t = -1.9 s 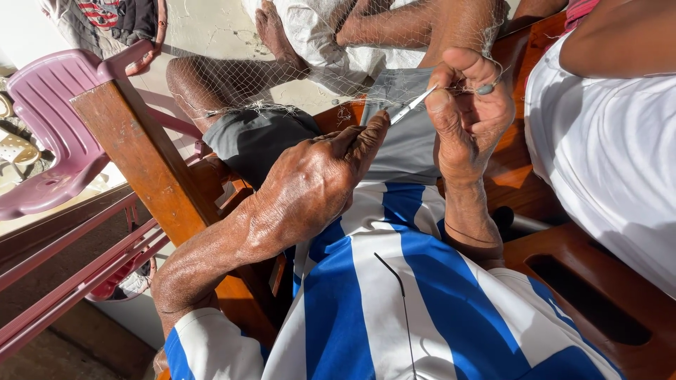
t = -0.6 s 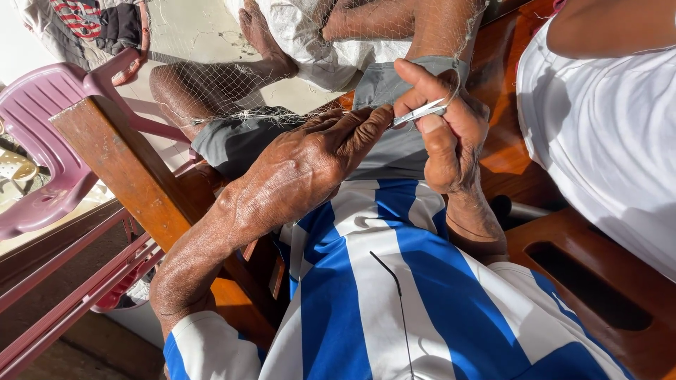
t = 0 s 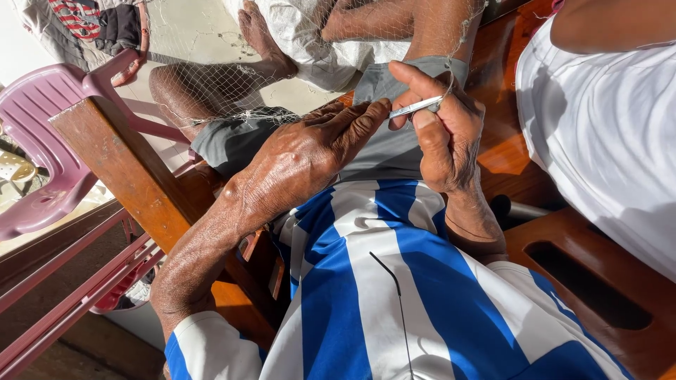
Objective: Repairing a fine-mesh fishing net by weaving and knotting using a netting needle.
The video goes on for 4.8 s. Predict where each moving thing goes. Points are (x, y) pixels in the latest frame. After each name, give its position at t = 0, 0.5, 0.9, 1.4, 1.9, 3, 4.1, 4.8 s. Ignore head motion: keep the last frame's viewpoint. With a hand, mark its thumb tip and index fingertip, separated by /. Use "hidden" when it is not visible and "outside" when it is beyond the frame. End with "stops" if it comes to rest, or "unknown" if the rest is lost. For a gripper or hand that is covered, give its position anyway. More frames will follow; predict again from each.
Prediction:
small metal scissors: (401, 111) (377, 70) (342, 41) (368, 41) (360, 35) (357, 13) (377, 154) (399, 148)
fine-mesh fishing net: (296, 84) (289, 83) (233, 92) (248, 86) (240, 94) (225, 97) (285, 90) (291, 86)
left hand: (346, 142)/(382, 107) (351, 120)/(361, 73) (345, 83)/(353, 33) (385, 81)/(375, 45) (381, 69)/(363, 43) (382, 29)/(374, 33) (360, 204)/(387, 163) (376, 196)/(415, 152)
right hand: (422, 108)/(392, 71) (453, 99)/(415, 56) (454, 114)/(442, 22) (440, 99)/(450, 18) (387, 103)/(392, 94) (471, 47)/(461, 53) (454, 62)/(438, 73) (462, 63)/(444, 70)

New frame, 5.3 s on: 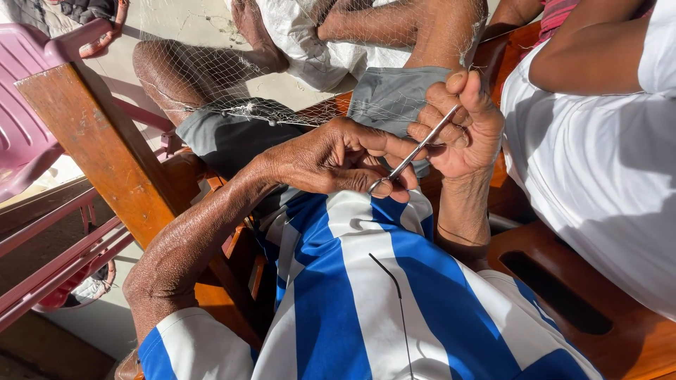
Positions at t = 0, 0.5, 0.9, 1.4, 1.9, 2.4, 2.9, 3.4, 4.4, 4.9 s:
small metal scissors: (415, 150) (414, 148) (417, 147) (414, 165) (477, 53) (476, 33) (429, 35) (418, 36) (427, 75) (424, 45)
left hand: (388, 189)/(426, 158) (387, 190)/(423, 162) (353, 176)/(423, 160) (387, 205)/(422, 175) (466, 109)/(461, 28) (452, 88)/(460, 11) (432, 86)/(420, 35) (425, 87)/(409, 39) (421, 104)/(403, 96) (434, 82)/(404, 80)
right hand: (470, 79)/(458, 84) (471, 83)/(456, 94) (473, 83)/(459, 89) (487, 77)/(468, 76) (491, 71)/(472, 69) (487, 72)/(472, 60) (470, 80)/(455, 87) (464, 91)/(441, 73) (435, 98)/(426, 93) (463, 90)/(450, 101)

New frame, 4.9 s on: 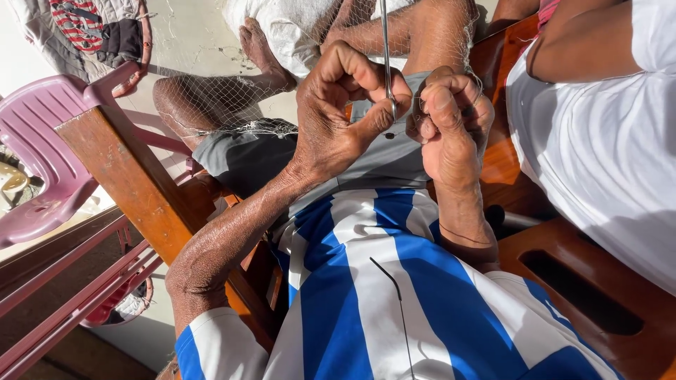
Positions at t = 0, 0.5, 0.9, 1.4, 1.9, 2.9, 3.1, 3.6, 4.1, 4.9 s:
small metal scissors: (387, 58) (380, 65) (374, 62) (373, 160) (380, 147) (380, 143) (380, 141) (384, 137) (383, 132) (405, 75)
fine-mesh fishing net: (280, 101) (273, 103) (269, 107) (293, 110) (287, 101) (292, 93) (293, 89) (292, 84) (286, 81) (262, 104)
left hand: (403, 90)/(371, 91) (395, 101)/(368, 100) (385, 100)/(360, 96) (359, 198)/(364, 151) (315, 173)/(363, 143) (329, 178)/(361, 147) (330, 171)/(355, 152) (327, 161)/(364, 155) (314, 149)/(341, 152) (391, 115)/(382, 54)
right hand: (438, 94)/(432, 104) (440, 88)/(435, 107) (445, 83)/(433, 96) (443, 88)/(434, 104) (439, 98)/(433, 111) (436, 97)/(432, 110) (437, 97)/(429, 110) (435, 95)/(429, 108) (434, 93)/(428, 106) (445, 74)/(438, 80)

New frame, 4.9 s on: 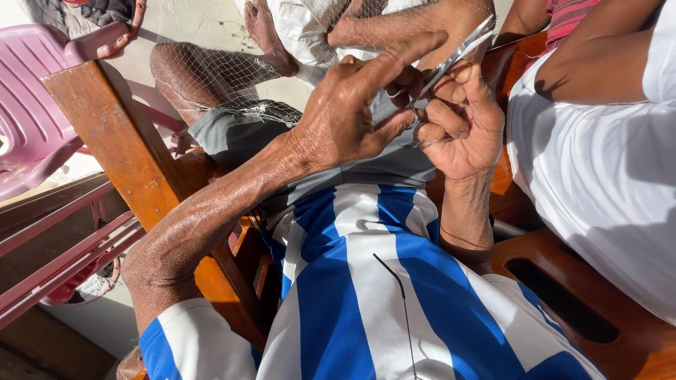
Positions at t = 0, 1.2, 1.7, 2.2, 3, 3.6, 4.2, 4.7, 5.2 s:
small metal scissors: (444, 68) (392, 44) (444, 163) (442, 131) (444, 121) (445, 126) (448, 119) stops
fine-mesh fishing net: (285, 80) (270, 77) (319, 81) (326, 76) stops
left hand: (418, 108)/(429, 41) (386, 95)/(387, 22) (435, 213)/(461, 152) (427, 171)/(463, 123) (431, 163)/(463, 117) (431, 173)/(464, 127) (434, 163)/(465, 122) (432, 166)/(466, 123) (432, 159)/(465, 118)
right hand: (473, 74)/(469, 78) (442, 100)/(433, 106) (456, 88)/(467, 108) (462, 75)/(447, 71) (445, 81)/(438, 72) (455, 67)/(445, 73) (455, 66)/(450, 75) (454, 67)/(450, 72) (444, 84)/(431, 72)

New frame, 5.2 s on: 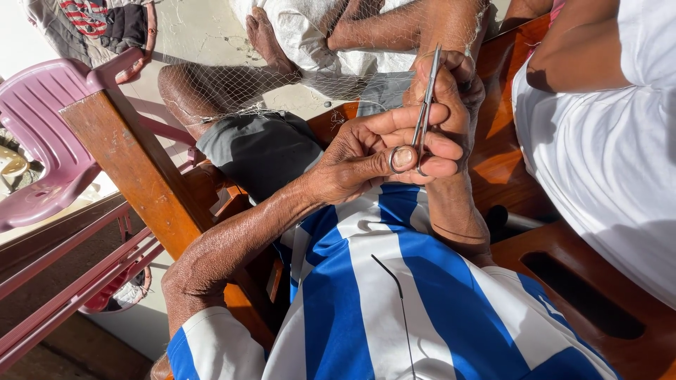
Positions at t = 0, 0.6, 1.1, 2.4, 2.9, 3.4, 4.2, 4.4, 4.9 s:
small metal scissors: (425, 112) (423, 109) (359, 46) (390, 27) (369, 72) (375, 92) (379, 93) (379, 95) (353, 51)
fine-mesh fishing net: (315, 82) (314, 83) (258, 88) (270, 89) (263, 83) (301, 84) (302, 85) (302, 85) (235, 91)
left hand: (412, 158)/(444, 115) (415, 158)/(441, 117) (370, 80)/(354, 26) (398, 58)/(388, 26) (358, 123)/(356, 73) (354, 132)/(367, 81) (315, 142)/(368, 89) (323, 144)/(366, 93) (356, 87)/(358, 32)
right hand: (431, 81)/(417, 69) (432, 76)/(429, 70) (450, 62)/(436, 67) (423, 70)/(419, 72) (432, 64)/(422, 70) (427, 65)/(412, 68) (422, 66)/(409, 70) (421, 66)/(408, 68) (438, 54)/(422, 63)

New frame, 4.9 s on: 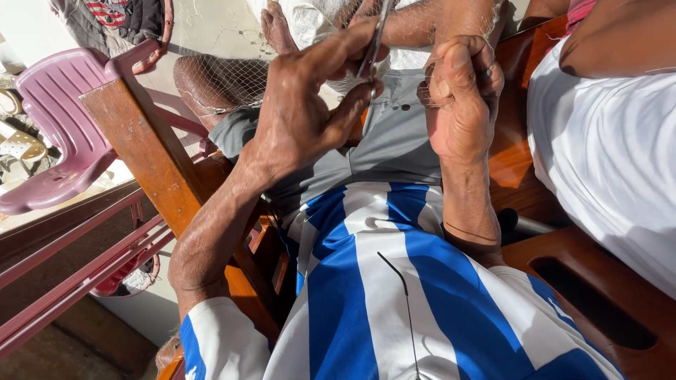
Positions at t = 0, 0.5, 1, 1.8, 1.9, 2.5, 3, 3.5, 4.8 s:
small metal scissors: (376, 44) (420, 18) (415, 19) (355, 47) (354, 71) (395, 91) (400, 86) (397, 87) outside
fine-mesh fishing net: (256, 82) (266, 83) (263, 80) (248, 80) (250, 79) (302, 75) (308, 71) (318, 59) (367, 82)
left hand: (376, 82)/(383, 25) (417, 38)/(427, 6) (370, 62)/(405, 26) (355, 85)/(354, 33) (344, 116)/(347, 71) (342, 127)/(382, 86) (341, 127)/(382, 79) (346, 129)/(383, 88) (405, 41)/outside
right hand: (460, 50)/(443, 59) (460, 53)/(445, 60) (420, 66)/(415, 70) (451, 61)/(444, 75) (452, 62)/(442, 75) (443, 69)/(445, 81) (446, 68)/(444, 76) (444, 64)/(435, 72) (517, 64)/(515, 90)

